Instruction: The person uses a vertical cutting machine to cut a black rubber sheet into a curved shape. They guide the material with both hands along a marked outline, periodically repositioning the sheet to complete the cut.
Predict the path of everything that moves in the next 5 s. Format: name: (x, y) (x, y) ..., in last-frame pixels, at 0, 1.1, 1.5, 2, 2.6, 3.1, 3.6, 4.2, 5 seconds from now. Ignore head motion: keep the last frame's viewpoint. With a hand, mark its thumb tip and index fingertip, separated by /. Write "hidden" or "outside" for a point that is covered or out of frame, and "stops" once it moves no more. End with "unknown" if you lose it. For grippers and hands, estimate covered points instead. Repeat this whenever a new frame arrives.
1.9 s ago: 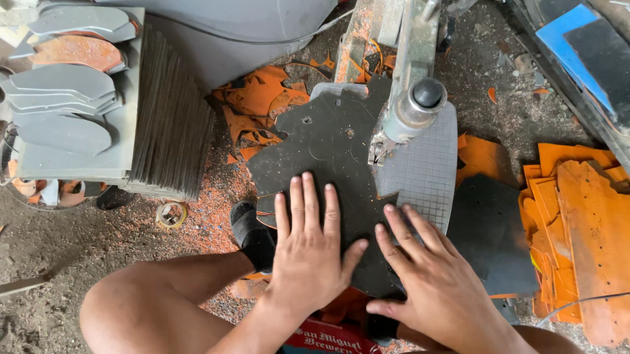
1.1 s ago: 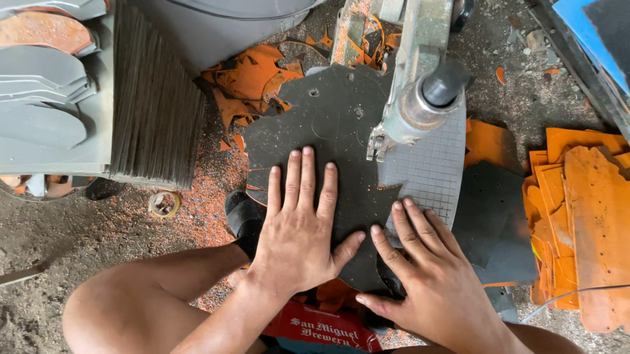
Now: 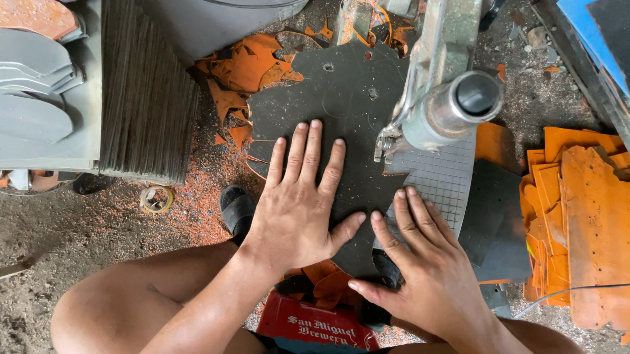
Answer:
black rubber sheet: (337, 143) (337, 135) (338, 139) (341, 158) (335, 157) (339, 155) (339, 155) (358, 175) (386, 204)
left hand: (364, 214)/(335, 138) (370, 196)/(335, 124) (384, 199)/(328, 138) (337, 237)/(334, 175) (359, 230)/(344, 167) (362, 222)/(347, 160) (368, 217)/(348, 156) (352, 216)/(336, 191) (347, 241)/(311, 185)
right hand: (355, 281)/(377, 215) (371, 265)/(388, 200) (403, 264)/(402, 205) (449, 236)/(437, 209) (473, 208)/(457, 190) (478, 198)/(466, 182) (476, 182)/(471, 166) (418, 195)/(410, 167) (385, 285)/(415, 224)

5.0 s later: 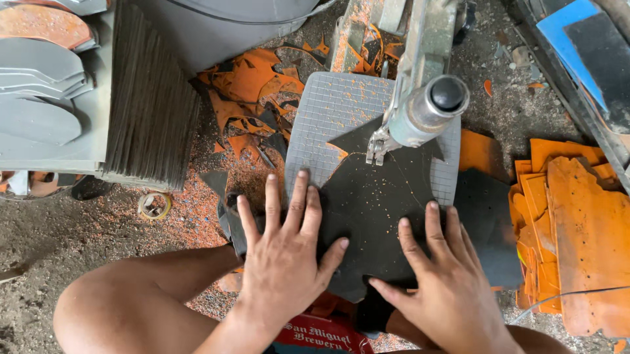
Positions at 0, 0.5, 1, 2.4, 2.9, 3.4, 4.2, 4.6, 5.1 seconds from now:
black rubber sheet: (379, 206) (381, 209) (380, 208) (380, 203) (380, 200) (380, 196) (380, 192) stops
left hand: (342, 241)/(308, 187) (331, 252)/(317, 199) (324, 250)/(315, 204) (324, 231)/(318, 185) (322, 221)/(317, 177) (323, 216)/(318, 172) (327, 203)/(322, 161) (329, 200)/(323, 158) (332, 200)/(323, 157)
right hand: (378, 286)/(406, 226) (402, 284)/(418, 215) (406, 278)/(421, 212) (401, 267)/(419, 199) (399, 262)/(419, 196) (400, 256)/(419, 191) (403, 239)/(417, 171) (407, 238)/(427, 158) (412, 229)/(422, 186)

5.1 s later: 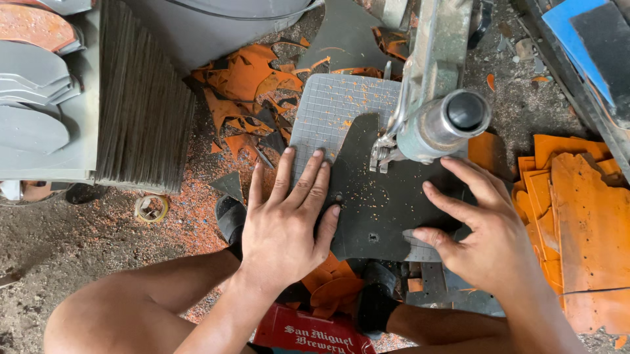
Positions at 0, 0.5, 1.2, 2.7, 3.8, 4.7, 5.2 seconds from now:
black rubber sheet: (386, 195) (387, 192) (385, 195) (393, 179) (380, 174) (373, 164) (372, 154)
left hand: (334, 207)/(323, 162) (340, 207)/(322, 162) (333, 221)/(322, 169) (369, 217)/(329, 173) (320, 251)/(303, 200) (292, 233)/(302, 214) (302, 234)/(312, 213)
right hand: (416, 236)/(427, 191) (425, 225)/(428, 179) (412, 245)/(427, 199) (443, 197)/(454, 164) (424, 239)/(425, 194) (427, 210)/(423, 177) (438, 189)/(431, 175)

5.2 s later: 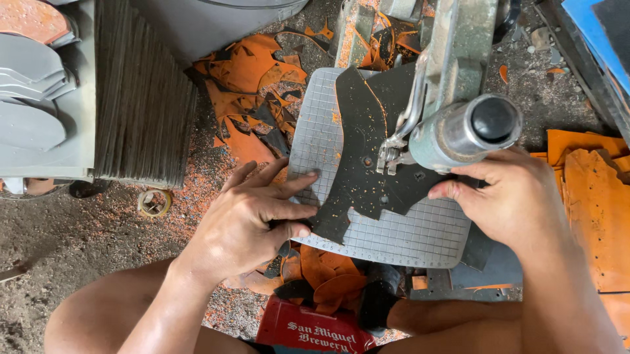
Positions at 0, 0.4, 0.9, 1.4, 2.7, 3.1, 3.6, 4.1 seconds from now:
black rubber sheet: (379, 152) (375, 141) (376, 132) (373, 120) (340, 112) (336, 114) (330, 115) (327, 131)
left hand: (305, 235)/(316, 213) (316, 240)/(323, 217) (325, 239)/(328, 221) (335, 238)/(339, 220) (386, 229)/(377, 213) (387, 223)/(381, 204) (393, 249)/(387, 200) (325, 177)/(312, 113)
right hand: (447, 190)/(441, 175) (454, 171)/(442, 163) (456, 146)/(476, 133) (472, 123)/(482, 120) (407, 229)/(417, 208) (410, 232)/(412, 206) (400, 208)/(410, 191) (412, 199)/(422, 180)

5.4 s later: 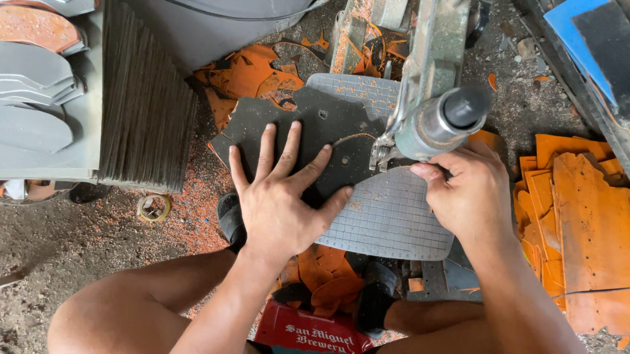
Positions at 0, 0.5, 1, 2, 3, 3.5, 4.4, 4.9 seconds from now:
black rubber sheet: (325, 138) (319, 115) (342, 111) (352, 176) (347, 162) (352, 154) (353, 148) (356, 142)
left hand: (349, 194)/(327, 150) (351, 164)/(331, 120) (343, 270)/(317, 228) (367, 252)/(334, 193) (332, 230)/(341, 176) (328, 223)/(341, 167) (340, 219)/(342, 166) (349, 212)/(349, 158)
right hand: (419, 164)/(425, 156) (431, 147)/(429, 141) (440, 204)/(444, 182) (408, 231)/(403, 217) (397, 220)/(389, 209) (385, 216)/(396, 210) (395, 206)/(400, 204) (397, 198)/(403, 195)

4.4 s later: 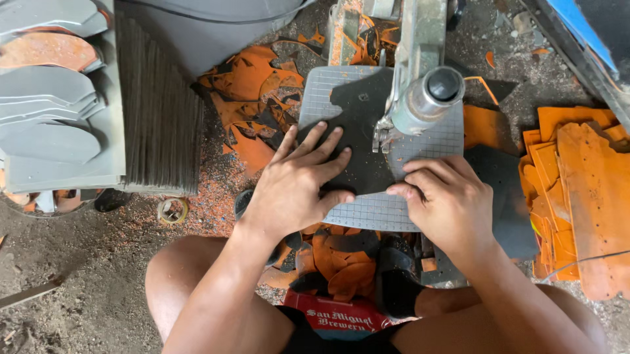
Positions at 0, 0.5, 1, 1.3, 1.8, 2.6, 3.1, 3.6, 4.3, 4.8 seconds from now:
black rubber sheet: (356, 136) (359, 129) (360, 122) (361, 116) (364, 111) (347, 112) (336, 126) (332, 140) (330, 138) (328, 134)
left hand: (350, 203)/(347, 153) (357, 196)/(353, 145) (354, 188)/(353, 139) (354, 182)/(352, 134) (354, 175)/(353, 127) (364, 172)/(347, 129) (328, 202)/(331, 167) (339, 211)/(327, 178) (343, 208)/(326, 173) (346, 202)/(340, 157)
right hand: (400, 186)/(405, 184) (401, 179)/(407, 175) (398, 171)/(407, 166) (398, 166)/(411, 160) (396, 160)/(412, 154) (398, 147)/(418, 139) (405, 139)/(420, 126) (416, 130)/(425, 113) (406, 151)/(410, 145) (409, 151)/(409, 137)

